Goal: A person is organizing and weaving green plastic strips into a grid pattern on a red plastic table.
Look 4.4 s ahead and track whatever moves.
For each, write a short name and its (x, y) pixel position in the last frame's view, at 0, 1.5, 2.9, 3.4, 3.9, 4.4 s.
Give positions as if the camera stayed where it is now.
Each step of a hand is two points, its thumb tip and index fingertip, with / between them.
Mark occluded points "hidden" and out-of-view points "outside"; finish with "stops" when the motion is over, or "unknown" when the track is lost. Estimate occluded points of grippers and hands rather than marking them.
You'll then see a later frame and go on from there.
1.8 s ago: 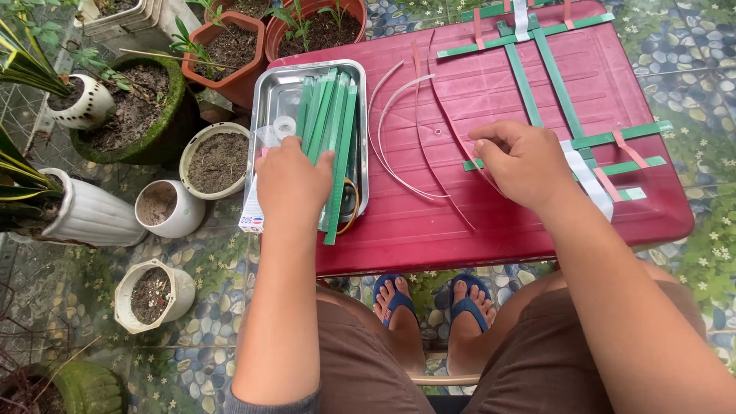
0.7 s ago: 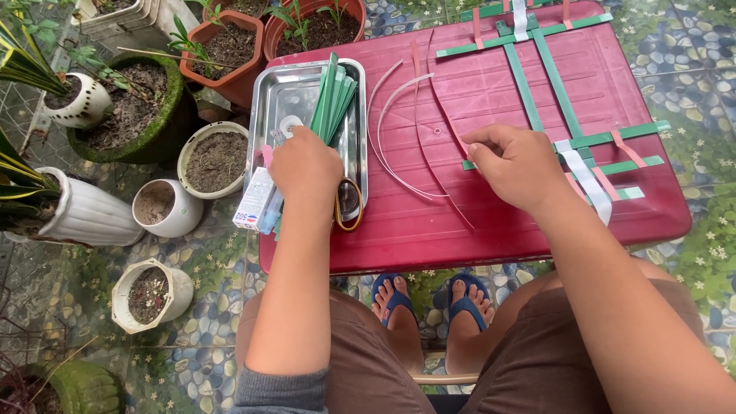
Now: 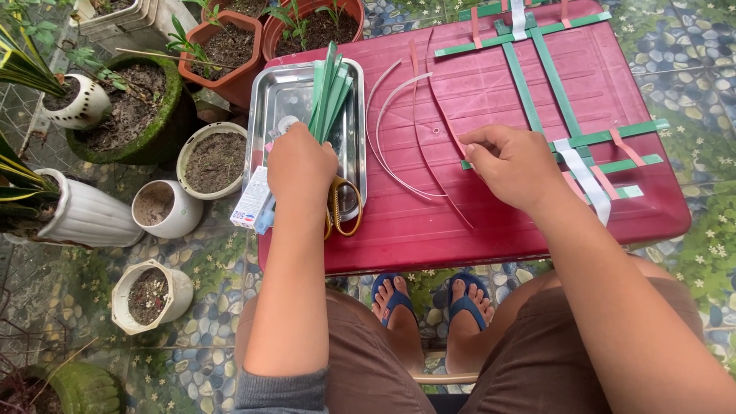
bundle of green strips: (315, 136) (463, 132) (502, 141) (502, 142) (498, 149) (485, 142)
metal tray with tools: (305, 140) (305, 140) (237, 156) (202, 288) (277, 360) (279, 360)
left hand: (322, 147)/(308, 150) (466, 181)/(446, 153) (189, 185)/(183, 192) (157, 314)/(164, 316) (247, 379)/(250, 378) (236, 362)/(228, 353)
right hand: (475, 148)/(465, 142) (441, 143)/(428, 150) (476, 123)/(481, 137) (477, 129)/(480, 142) (479, 134)/(473, 141) (466, 135)/(462, 146)

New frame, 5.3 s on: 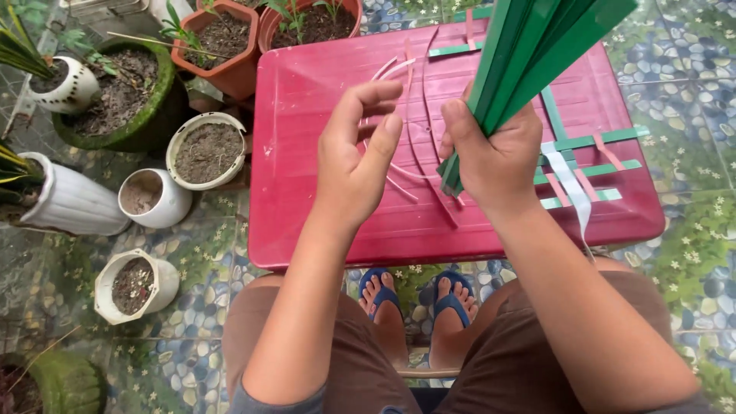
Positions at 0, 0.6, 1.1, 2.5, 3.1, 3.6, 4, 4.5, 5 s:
bundle of green strips: (497, 98) (565, 77) (672, 55) outside (689, 72) (627, 79) (556, 79) (466, 120) (397, 104)
thin pink and white strips: (414, 129) (404, 125) (400, 128) (333, 128) (313, 104) (333, 110) (332, 102) stops
woven strip grid: (550, 109) (550, 109) (550, 109) (407, 103) (355, 107) (362, 106) (350, 107) stops
left hand: (396, 117)/(398, 90) (433, 178)/(414, 159) (406, 126)/(380, 100) (388, 113)/(380, 103) (338, 95)/(324, 101) (332, 92)/(319, 90) (438, 132)/(420, 100) (487, 175)/(449, 74) (429, 130)/(437, 119)
right hand: (447, 100)/(451, 119) (521, 64)/(515, 106) (637, 25)/(615, 70) outside/(722, 41) (689, 13)/(660, 54) (597, 36)/(596, 74) (509, 77)/(518, 104) (414, 143)/(433, 145) (398, 158)/(415, 155)

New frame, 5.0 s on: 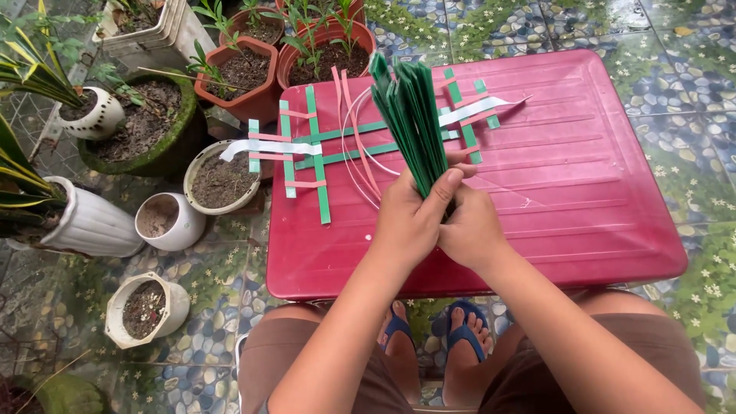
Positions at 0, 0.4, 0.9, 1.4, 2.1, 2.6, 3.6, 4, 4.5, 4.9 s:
bundle of green strips: (421, 144) (456, 152) (459, 152) (453, 153) (452, 163) (452, 172) (388, 189) (425, 213) (415, 212) (424, 219)
long green strip: hidden hidden hidden hidden hidden hidden hidden (451, 229) (545, 183) (570, 192)
left hand: (455, 170)/(461, 159) (462, 191)/(457, 149) (453, 187)/(450, 142) (449, 182)/(442, 153) (479, 190)/(459, 149) (490, 185)/(466, 175) (423, 185)/(433, 177) (451, 211)/(439, 206) (438, 210)/(432, 201) (448, 214)/(441, 206)
right hand: (420, 193)/(437, 190) (423, 204)/(444, 200) (422, 209)/(445, 205) (428, 214)/(446, 208) (461, 252)/(470, 246) (434, 239)/(444, 230) (465, 186)/(461, 189) (451, 204)/(450, 202) (556, 178)/(560, 181) (550, 170)/(560, 177)

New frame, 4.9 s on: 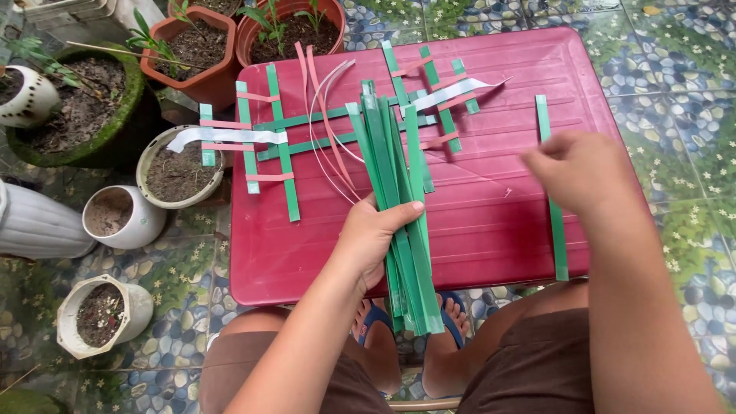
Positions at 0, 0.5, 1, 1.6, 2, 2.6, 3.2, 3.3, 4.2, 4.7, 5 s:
bundle of green strips: (397, 209) (393, 206) (360, 186) (338, 179) (326, 172) (381, 195) (385, 202) stops
short green strip: hidden (430, 172) (436, 177) (451, 209) (402, 247) (440, 245) stops
long green strip: hidden hidden hidden hidden hidden (411, 215) (522, 148) (555, 161) (580, 178) stops
long green strip: hidden hidden hidden hidden hidden hidden hidden hidden (423, 210) (579, 169) (575, 174)
left hand: (422, 204)/(414, 194) (419, 204)/(410, 186) (393, 186)/(382, 164) (374, 177)/(362, 154) (361, 169)/(352, 146) (394, 197)/(384, 184) (413, 196)/(402, 184) (414, 196)/(400, 183) (428, 203)/(411, 194) (420, 200)/(407, 185) (421, 201)/(406, 186)
right hand: (526, 153)/(535, 160) (435, 183)/(430, 186) (437, 185)/(438, 183) (458, 213)/(456, 207) (419, 238)/(413, 238) (414, 193)/(411, 187) (519, 145)/(514, 146) (557, 146)/(556, 153) (432, 190)/(427, 188) (580, 149)/(583, 157) (574, 154)/(586, 162)

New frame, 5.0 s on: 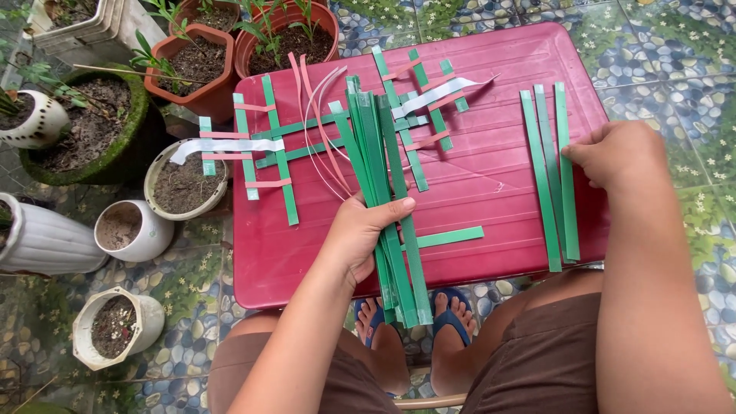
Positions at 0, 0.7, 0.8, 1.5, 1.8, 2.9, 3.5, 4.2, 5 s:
long green strip: hidden (429, 197) (460, 175) (549, 188) (549, 188) hidden hidden hidden hidden
long green strip: hidden hidden hidden hidden (412, 192) (538, 117) (538, 117) hidden hidden
long green strip: hidden hidden hidden hidden hidden hidden (428, 201) (522, 173) (522, 173)
long green strip: hidden hidden hidden hidden hidden hidden hidden (411, 214) (504, 175)
left hand: (413, 201)/(399, 188) (419, 198)/(415, 191) (411, 200)/(410, 188) (416, 197)/(405, 187) (423, 199)/(411, 195) (412, 196)/(402, 188) (416, 206)/(409, 198) (412, 197)/(415, 200) (407, 204)/(400, 192)
right hand: (566, 150)/(579, 158) (434, 174)/(431, 173) (467, 157)/(463, 152) (529, 137)/(539, 135) (420, 185)/(415, 183) (477, 148)/(482, 145) (435, 179)/(430, 176) (520, 139)/(523, 146) (505, 155)/(515, 146)

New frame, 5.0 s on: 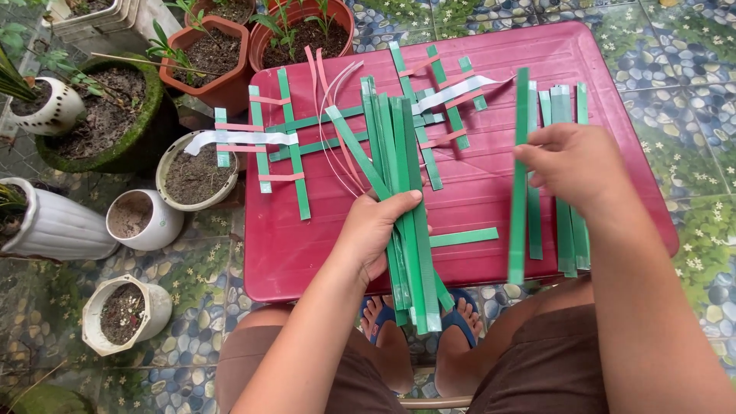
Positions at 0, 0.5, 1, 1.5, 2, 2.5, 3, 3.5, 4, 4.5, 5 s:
long green strip: hidden hidden (427, 207) (532, 182) (530, 166) (530, 166) (530, 166) (530, 166) (530, 166) (530, 166) hidden
long green strip: hidden hidden hidden hidden (426, 212) (437, 213) (540, 173) stops
long green strip: hidden hidden hidden hidden hidden hidden hidden (421, 217) (423, 213) (543, 163) (534, 157)
left hand: (419, 201)/(412, 190) (424, 199)/(413, 188) (426, 188)/(418, 185) (416, 194)/(419, 192) (432, 200)/(421, 191) (415, 197)/(424, 186) (421, 189)/(422, 186) (435, 192)/(427, 189) (418, 198)/(418, 190) (422, 193)/(416, 187) (434, 194)/(420, 192)
right hand: (521, 154)/(531, 145) (475, 147)/(476, 149) (428, 185)/(426, 181) (539, 158)/(539, 156) (473, 154)/(469, 157) (436, 177)/(432, 179) (547, 149)/(551, 143) (438, 179)/(429, 180) (428, 189)/(425, 176) (551, 145)/(553, 141) (440, 184)/(435, 182)

